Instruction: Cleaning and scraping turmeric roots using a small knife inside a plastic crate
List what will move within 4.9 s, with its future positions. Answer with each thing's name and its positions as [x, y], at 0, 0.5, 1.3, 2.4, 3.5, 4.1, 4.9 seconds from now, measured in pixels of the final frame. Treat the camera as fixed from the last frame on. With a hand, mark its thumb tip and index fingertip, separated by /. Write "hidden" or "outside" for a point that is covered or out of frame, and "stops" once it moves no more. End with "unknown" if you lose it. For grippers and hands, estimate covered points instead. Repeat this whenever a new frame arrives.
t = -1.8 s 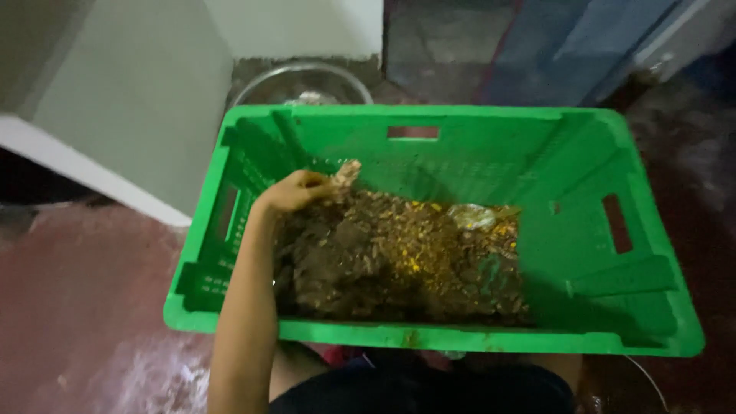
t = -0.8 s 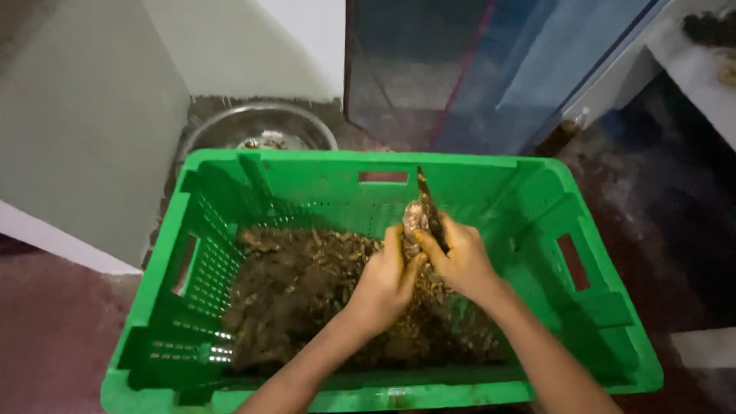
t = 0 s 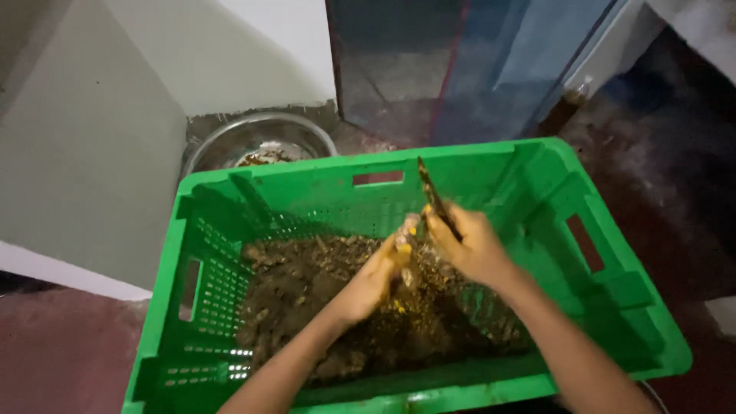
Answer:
turmeric root: [408, 244] [385, 231] [371, 222] [382, 246] [370, 242] [375, 243] [373, 251]
small knife: [437, 200] [426, 211] [403, 235] [394, 235] [373, 234] [378, 235] hidden
left hand: [404, 258]/[414, 227] [396, 240]/[396, 223] [376, 228]/[382, 224] [367, 238]/[378, 249] [359, 242]/[361, 260] [364, 236]/[369, 255] [362, 236]/[372, 251]
right hand: [426, 228]/[432, 239] [413, 228]/[421, 246] [393, 247]/[394, 238] [395, 251]/[413, 236] [408, 249]/[383, 242] [407, 249]/[386, 237] [432, 235]/[416, 217]

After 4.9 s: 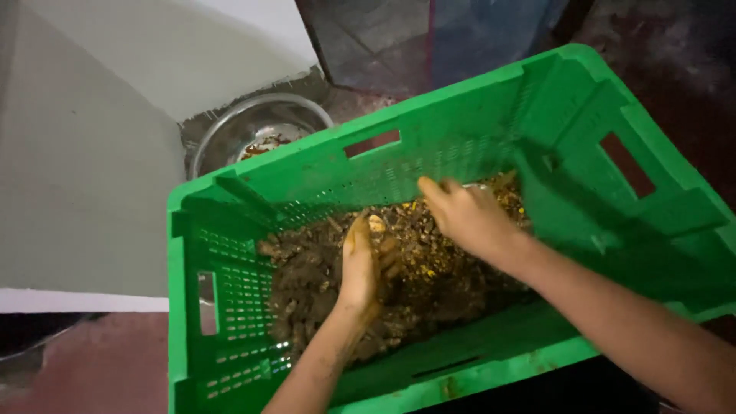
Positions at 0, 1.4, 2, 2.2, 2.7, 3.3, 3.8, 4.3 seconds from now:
turmeric root: [377, 228] [380, 206] [384, 211] [384, 204] [378, 207] [387, 214] stops
small knife: hidden [383, 207] [392, 196] [375, 208] [406, 182] [377, 205] [374, 206] [384, 203]
left hand: [362, 214]/[376, 228] [375, 217]/[386, 219] [381, 214]/[390, 225] [381, 221]/[384, 220] [377, 217]/[383, 220] [385, 225]/[392, 224] stops
right hand: [442, 193]/[420, 177] [417, 209]/[393, 205] [425, 217]/[416, 198] [422, 228]/[408, 213] [446, 201]/[436, 193] [429, 208]/[412, 197] [419, 216]/[411, 208] [420, 218]/[416, 202]

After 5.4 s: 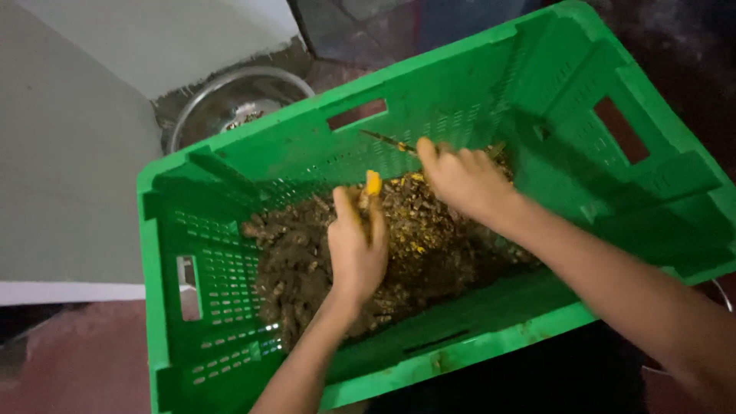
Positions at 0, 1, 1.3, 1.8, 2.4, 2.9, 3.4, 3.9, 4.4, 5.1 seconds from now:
turmeric root: [373, 189] [364, 180] [368, 182] [368, 178] [367, 176] [363, 175] [361, 181] [375, 185] stops
small knife: [397, 145] [362, 186] [380, 156] [360, 181] [366, 181] [359, 189] [384, 164] [371, 153] [365, 196] [367, 201]
left hand: [372, 203]/[365, 199] [359, 193]/[375, 200] [359, 195]/[378, 192] [362, 193]/[363, 190] [358, 188]/[373, 197] [360, 194]/[371, 204] [365, 193]/[376, 204] [372, 197]/[388, 202] [364, 204]/[367, 208] [353, 196]/[368, 205]
right hand: [434, 164]/[426, 161] [401, 194]/[392, 177] [413, 176]/[409, 163] [400, 190]/[398, 175] [404, 182]/[402, 170] [395, 194]/[384, 176] [414, 165]/[413, 155] [408, 170]/[400, 157] [397, 197]/[389, 183] [397, 201]/[388, 184]

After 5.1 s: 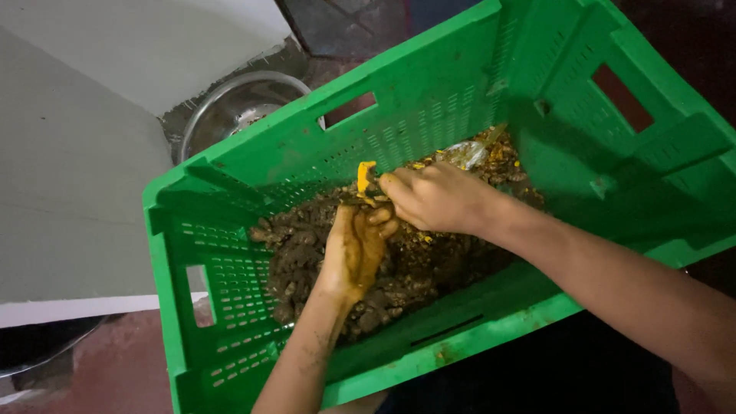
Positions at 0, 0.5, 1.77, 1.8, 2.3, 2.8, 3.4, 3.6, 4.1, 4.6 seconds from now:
turmeric root: [366, 184] [358, 185] [357, 178] [356, 179] [362, 177] [353, 183] [352, 181] [355, 185] [350, 183] [355, 188]
small knife: [366, 199] [368, 167] [361, 190] [362, 189] [366, 190] [360, 179] [366, 183] [369, 159] [355, 195] [386, 122]
left hand: [350, 196]/[367, 203] [341, 189]/[356, 202] [356, 201]/[371, 218] [356, 199]/[372, 212] [358, 203]/[370, 196] [350, 191]/[376, 193] [350, 189]/[366, 199] [353, 188]/[370, 197] [350, 196]/[360, 209] [350, 192]/[369, 199]
right hand: [396, 196]/[385, 179] [402, 151]/[398, 145] [391, 196]/[387, 173] [392, 191]/[390, 171] [393, 190]/[389, 169] [393, 160]/[398, 159] [399, 179]/[390, 166] [407, 150]/[399, 142] [389, 187]/[380, 176] [428, 136]/[414, 125]

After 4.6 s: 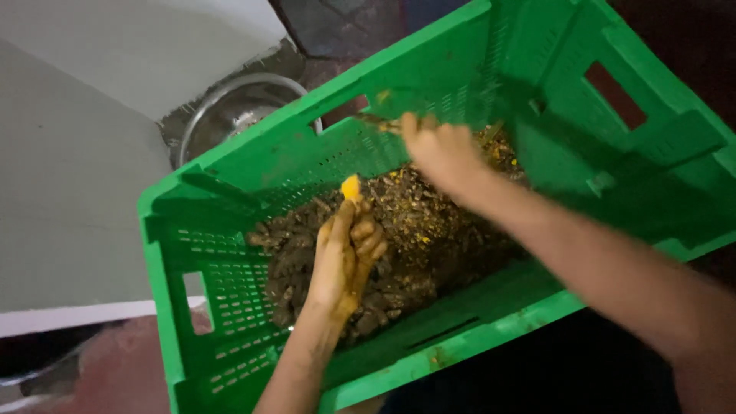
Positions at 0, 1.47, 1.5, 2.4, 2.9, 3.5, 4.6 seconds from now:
small knife: [383, 124] [356, 193] [356, 192] [386, 136] [367, 179] [375, 159] [352, 203]
left hand: [347, 198]/[367, 204] [329, 202]/[349, 217] [330, 202]/[349, 215] [347, 202]/[372, 212] [344, 195]/[368, 217] [365, 211]/[354, 209] [353, 207]/[361, 230]
right hand: [426, 137]/[411, 126] [382, 187]/[378, 169] [384, 180]/[381, 166] [412, 156]/[410, 146] [400, 173]/[399, 163] [378, 191]/[373, 178] [375, 210]/[381, 185]

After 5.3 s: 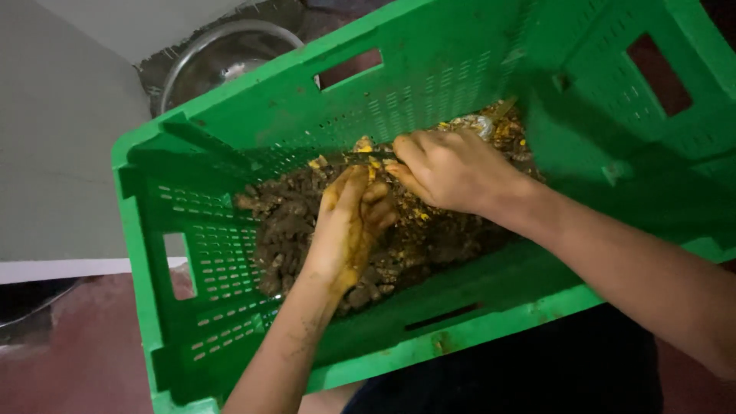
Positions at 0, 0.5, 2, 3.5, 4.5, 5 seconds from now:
turmeric root: [365, 160] [380, 165] [377, 163] [368, 169] [362, 163] [366, 162]
small knife: [363, 158] [418, 118] [395, 119] [378, 161] [381, 152] [384, 144]
left hand: [359, 169]/[368, 176] [379, 176]/[391, 180] [376, 171]/[386, 173] [368, 179]/[371, 193] [359, 181]/[361, 159] [367, 172]/[363, 157]
right hand: [395, 168]/[405, 150] [435, 129]/[450, 124] [422, 133]/[442, 128] [397, 172]/[411, 150] [408, 154]/[422, 140] [407, 155]/[414, 139]

